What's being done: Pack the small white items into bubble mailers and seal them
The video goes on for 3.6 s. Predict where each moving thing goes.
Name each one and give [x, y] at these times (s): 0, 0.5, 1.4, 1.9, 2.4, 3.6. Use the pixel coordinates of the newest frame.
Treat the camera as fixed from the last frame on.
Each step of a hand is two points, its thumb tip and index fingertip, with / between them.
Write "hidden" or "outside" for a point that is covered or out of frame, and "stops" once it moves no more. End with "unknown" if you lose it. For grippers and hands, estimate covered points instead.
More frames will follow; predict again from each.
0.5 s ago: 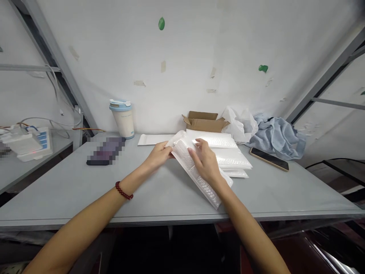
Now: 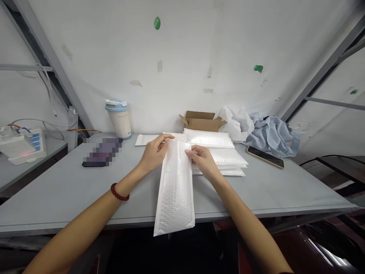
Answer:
white bubble mailer: [176, 186] [187, 186] [191, 191] [215, 180] [220, 150] [219, 149]
right hand: [185, 149]/[186, 153] [188, 149]/[191, 154] [190, 149]/[191, 143] [188, 150]/[187, 153] [177, 183]/[172, 189] [175, 174]/[173, 178]

